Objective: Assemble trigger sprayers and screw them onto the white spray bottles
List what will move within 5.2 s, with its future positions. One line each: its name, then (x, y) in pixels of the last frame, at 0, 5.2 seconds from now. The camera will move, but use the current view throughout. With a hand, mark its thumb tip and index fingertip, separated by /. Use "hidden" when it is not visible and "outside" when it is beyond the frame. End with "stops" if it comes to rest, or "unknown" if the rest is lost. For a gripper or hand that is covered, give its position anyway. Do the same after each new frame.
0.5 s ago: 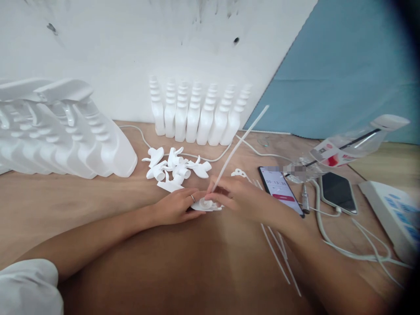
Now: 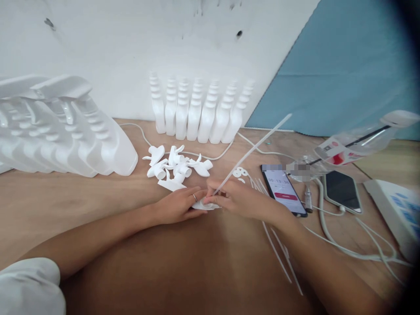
white spray bottle: (158, 110) (206, 191)
left hand: (206, 213)/(208, 204) (185, 212)/(185, 209)

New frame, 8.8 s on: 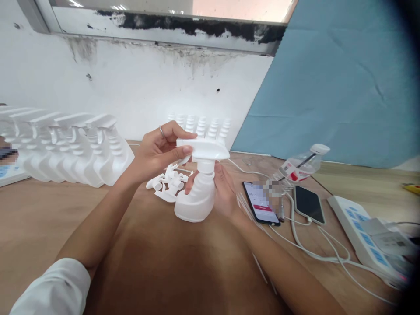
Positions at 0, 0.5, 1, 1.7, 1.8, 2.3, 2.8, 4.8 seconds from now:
white trigger sprayer head: (204, 150) (205, 156) (205, 158) (205, 159) (205, 160) (206, 161) (205, 162) hidden
left hand: (196, 152)/(194, 144) (195, 157)/(197, 148) (193, 159)/(195, 151) (194, 163)/(194, 155) stops
right hand: (217, 163)/(197, 167) (206, 172)/(196, 164) unknown

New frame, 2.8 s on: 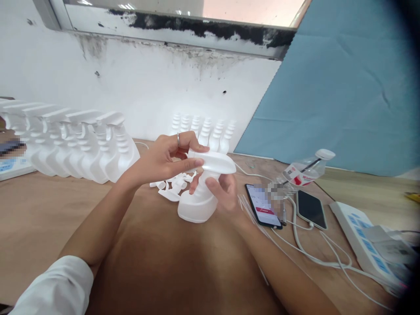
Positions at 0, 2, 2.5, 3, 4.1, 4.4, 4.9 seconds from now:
white trigger sprayer head: (212, 163) hidden hidden outside hidden hidden hidden
white spray bottle: (198, 203) hidden hidden (30, 181) stops
white trigger sprayer head: (169, 195) (169, 195) (169, 195) (169, 195) (189, 213) (198, 205) (196, 205)
white ring gasket: hidden hidden hidden hidden (212, 205) (204, 198) (199, 199)
right hand: (209, 177)/(204, 168) (190, 233)/(184, 204) (197, 232)/(186, 222) (215, 217)/(205, 213) (211, 204)/(209, 208) (207, 201)/(201, 199) (208, 209)/(196, 200)

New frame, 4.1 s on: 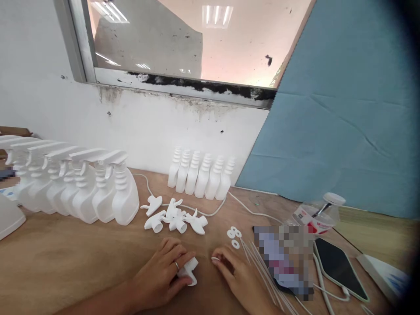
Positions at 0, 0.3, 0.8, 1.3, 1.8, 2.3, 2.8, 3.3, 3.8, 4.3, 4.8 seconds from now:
white trigger sprayer head: (189, 271) (199, 259) (197, 260) (198, 263) (198, 263) (198, 266) (197, 261) stops
white ring gasket: (216, 258) (206, 250) (201, 252) hidden hidden hidden hidden hidden hidden hidden hidden
thin white dip tube: hidden hidden hidden hidden hidden hidden hidden (277, 215) (238, 213) (235, 216) (236, 222)
left hand: (189, 278)/(198, 256) (202, 272)/(206, 256) (192, 269)/(199, 251) (193, 272)/(201, 260) (193, 270)/(202, 260) (193, 273)/(201, 262) (191, 268)/(198, 256) (191, 266)/(198, 250) (190, 267)/(200, 249) stops
right hand: (215, 257)/(213, 263) (211, 254)/(204, 251) (212, 266)/(198, 254) (202, 276)/(198, 260) (202, 274)/(196, 260) (204, 275)/(197, 259) (253, 251)/(257, 258) (274, 224)/(270, 214) (210, 234)/(207, 242) (203, 246)/(201, 252) (201, 251)/(199, 257)

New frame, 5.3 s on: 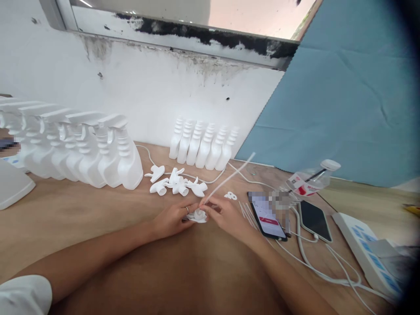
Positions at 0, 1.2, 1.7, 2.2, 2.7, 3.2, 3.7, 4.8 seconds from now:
white trigger sprayer head: (198, 216) (214, 197) (365, 176) outside (408, 187) (266, 183) (226, 168) (226, 175)
thin white dip tube: (228, 179) (237, 174) (275, 170) (303, 162) (280, 171) hidden hidden hidden
white spray bottle: (175, 143) (175, 143) (173, 141) (176, 150) (184, 158) (219, 214) (211, 215) (210, 220)
left hand: (193, 221)/(205, 206) (200, 162)/(200, 152) (172, 151)/(169, 143) (166, 157)/(168, 145) (173, 162)/(177, 150) (207, 218)/(211, 196) (229, 171)/(228, 163) (228, 179)/(229, 169)
right hand: (201, 207)/(200, 211) (226, 196)/(213, 186) (322, 173)/(330, 166) outside/(383, 161) (354, 178)/(340, 166) (249, 185)/(252, 181) (225, 185)/(219, 174) (221, 190)/(214, 181)

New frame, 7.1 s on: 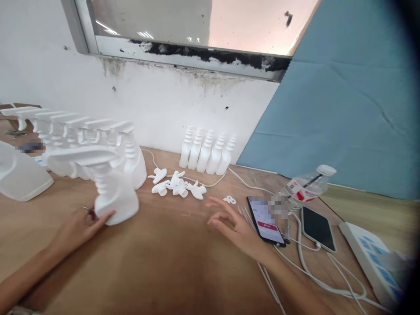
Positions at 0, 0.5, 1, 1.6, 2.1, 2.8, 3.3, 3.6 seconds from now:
white trigger sprayer head: (161, 187) (161, 187) (161, 187) (162, 195) (197, 217) (200, 226) stops
white ring gasket: hidden (230, 208) (223, 214) (214, 221) (215, 214) (203, 220) hidden hidden
right hand: (214, 220)/(209, 200) (215, 230)/(206, 218) (224, 218)/(218, 212) (218, 225)/(209, 217) (220, 217)/(218, 220) (209, 232)/(203, 225) (208, 234)/(202, 225) (206, 234)/(200, 225)

